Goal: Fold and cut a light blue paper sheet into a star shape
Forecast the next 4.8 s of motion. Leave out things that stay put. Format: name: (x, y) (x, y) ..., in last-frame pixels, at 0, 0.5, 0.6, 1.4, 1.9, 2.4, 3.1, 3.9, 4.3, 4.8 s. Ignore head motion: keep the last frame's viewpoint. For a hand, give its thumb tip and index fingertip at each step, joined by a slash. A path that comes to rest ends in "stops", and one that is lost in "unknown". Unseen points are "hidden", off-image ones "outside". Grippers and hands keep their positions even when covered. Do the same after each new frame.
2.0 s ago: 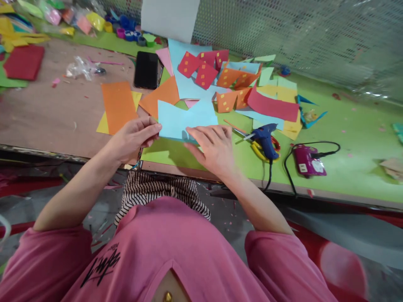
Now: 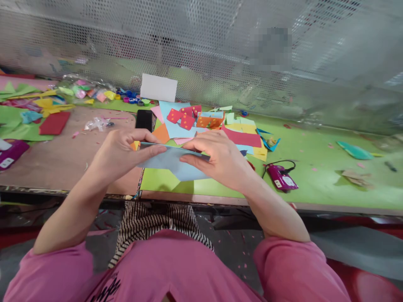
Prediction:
light blue paper sheet: (176, 163) (183, 167) (183, 169) (192, 169) (193, 168) (190, 158) (194, 161) (193, 152) (165, 151) (165, 162)
left hand: (168, 146)/(162, 151) (167, 148)/(160, 155) (168, 150)/(161, 154) (161, 143)/(161, 148) (176, 147)/(172, 150) (175, 148)/(170, 148) (177, 150)/(171, 157) (173, 144)/(175, 144) (165, 166)/(168, 165) (164, 171)/(164, 159)
right hand: (177, 155)/(182, 155) (183, 151)/(192, 162) (184, 151)/(192, 163) (187, 149)/(195, 160) (188, 150)/(193, 155) (204, 149)/(209, 154) (211, 136)/(211, 140) (205, 143)/(202, 140) (198, 165)/(194, 167) (185, 174)/(186, 172)

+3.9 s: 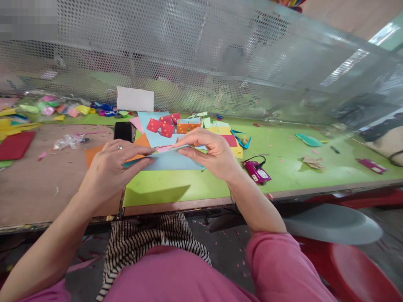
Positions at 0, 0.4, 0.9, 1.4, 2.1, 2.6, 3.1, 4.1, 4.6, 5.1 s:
light blue paper sheet: (169, 160) (145, 161) (148, 173) (146, 172) (151, 170) (151, 175) (151, 173) (147, 176) (145, 177) (155, 171)
left hand: (148, 155)/(152, 153) (146, 176)/(149, 175) (147, 182)/(146, 169) (147, 184)/(139, 167) (147, 171)/(140, 169) (148, 174)/(140, 176) unknown
right hand: (177, 150)/(175, 148) (179, 171)/(176, 173) (170, 181)/(170, 179) (163, 185)/(165, 164) (168, 173)/(173, 176) (172, 172)/(184, 177) (172, 175)/(178, 178) unknown

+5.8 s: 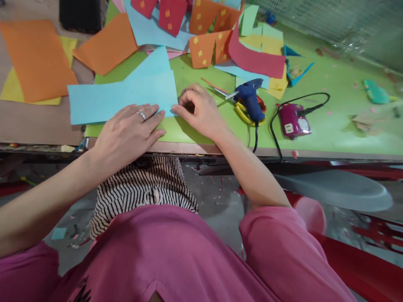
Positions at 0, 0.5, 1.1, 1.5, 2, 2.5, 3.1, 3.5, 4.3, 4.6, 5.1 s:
light blue paper sheet: (129, 95) (128, 95) (129, 94) (130, 93) (130, 93) (129, 93) (129, 94) (129, 94) (135, 95) (141, 104) (141, 101)
left hand: (161, 129)/(171, 114) (160, 127)/(169, 111) (159, 126)/(168, 114) (158, 127)/(173, 118) (160, 127)/(166, 117) (159, 126)/(170, 113) (158, 125)/(170, 116) (160, 125)/(172, 113) (124, 121)/(116, 92) (91, 106)/(83, 79) (97, 100)/(97, 80)
right hand: (168, 105)/(181, 110) (167, 102)/(182, 110) (171, 108)/(181, 113) (171, 111)/(181, 113) (175, 114)/(172, 104) (181, 117)/(168, 116) (186, 116)/(170, 122) (183, 121)/(166, 123) (174, 126)/(170, 117) (179, 124)/(180, 119) (153, 130)/(148, 118)

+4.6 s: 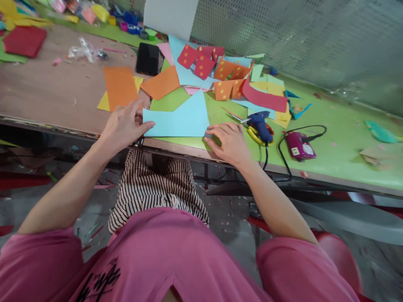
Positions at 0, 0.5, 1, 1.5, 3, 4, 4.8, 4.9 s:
light blue paper sheet: (180, 121) (180, 119) (177, 118) (179, 114) (172, 113) (172, 120) (177, 146) (181, 153)
left hand: (151, 119)/(147, 102) (153, 115)/(153, 103) (154, 113)/(147, 112) (154, 114)/(146, 116) (159, 118)/(144, 130) (153, 139)/(157, 141) (166, 94)/(156, 104) (164, 98)/(155, 110)
right hand: (205, 138)/(204, 135) (186, 140)/(181, 131) (179, 141)/(176, 130) (163, 138)/(159, 127) (169, 131)/(169, 120) (174, 144)/(171, 136) (185, 124)/(190, 134) (188, 120)/(194, 137)

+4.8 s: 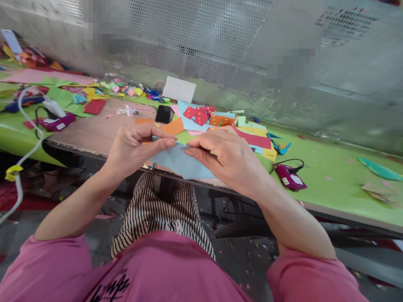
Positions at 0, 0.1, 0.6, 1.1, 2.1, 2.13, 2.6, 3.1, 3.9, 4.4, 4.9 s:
light blue paper sheet: (181, 161) (183, 165) (183, 171) (198, 184) (208, 186) (206, 185) (190, 164) (194, 166) (200, 167) (206, 139) (184, 143)
left hand: (177, 138)/(171, 142) (176, 139)/(170, 144) (173, 149)/(169, 149) (166, 144)/(161, 151) (166, 142)/(167, 137) (172, 147)/(173, 139) (161, 141)/(160, 145) (184, 153)/(181, 155) (189, 155)/(187, 158) (182, 135)/(180, 133) (188, 156)/(183, 156)
right hand: (184, 149)/(187, 156) (185, 147)/(190, 158) (181, 156)/(184, 156) (189, 152)/(201, 167) (194, 158)/(201, 165) (193, 157)/(199, 165) (210, 153)/(219, 159) (202, 152)/(207, 156) (210, 150)/(214, 154) (224, 131)/(223, 127) (256, 162)/(253, 159)

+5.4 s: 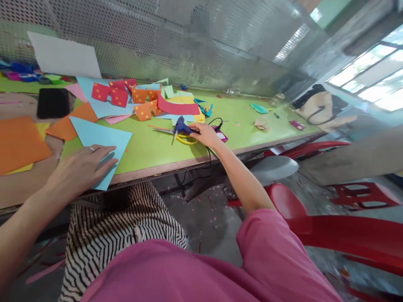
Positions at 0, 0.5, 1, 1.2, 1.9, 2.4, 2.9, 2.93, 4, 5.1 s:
light blue paper sheet: (106, 144) (100, 143) (93, 144) (92, 144) (83, 145) (85, 146) (81, 150) (80, 150) (79, 144) (80, 144)
scissors with red and yellow handles: (179, 134) (179, 134) (178, 141) (170, 166) (149, 201) (147, 199) (143, 201) (142, 200) (136, 196) (136, 192)
dark blue glue gun: (183, 127) (190, 122) (187, 127) stops
left hand: (115, 157)/(113, 149) (105, 161)/(107, 152) (101, 163)/(106, 151) (107, 186)/(110, 157) (114, 168)/(119, 154) (120, 172)/(119, 160) (124, 175)/(120, 161) (123, 173)/(120, 160) (110, 160)/(104, 144) (116, 160)/(107, 143)
right hand: (191, 134)/(186, 127) (192, 134)/(189, 130) (186, 149)/(187, 146) (169, 184)/(166, 174) (167, 201)/(140, 221) (166, 192)/(137, 216) (161, 188)/(129, 219) (160, 189)/(128, 219) (152, 183)/(124, 214) (153, 177)/(126, 211)

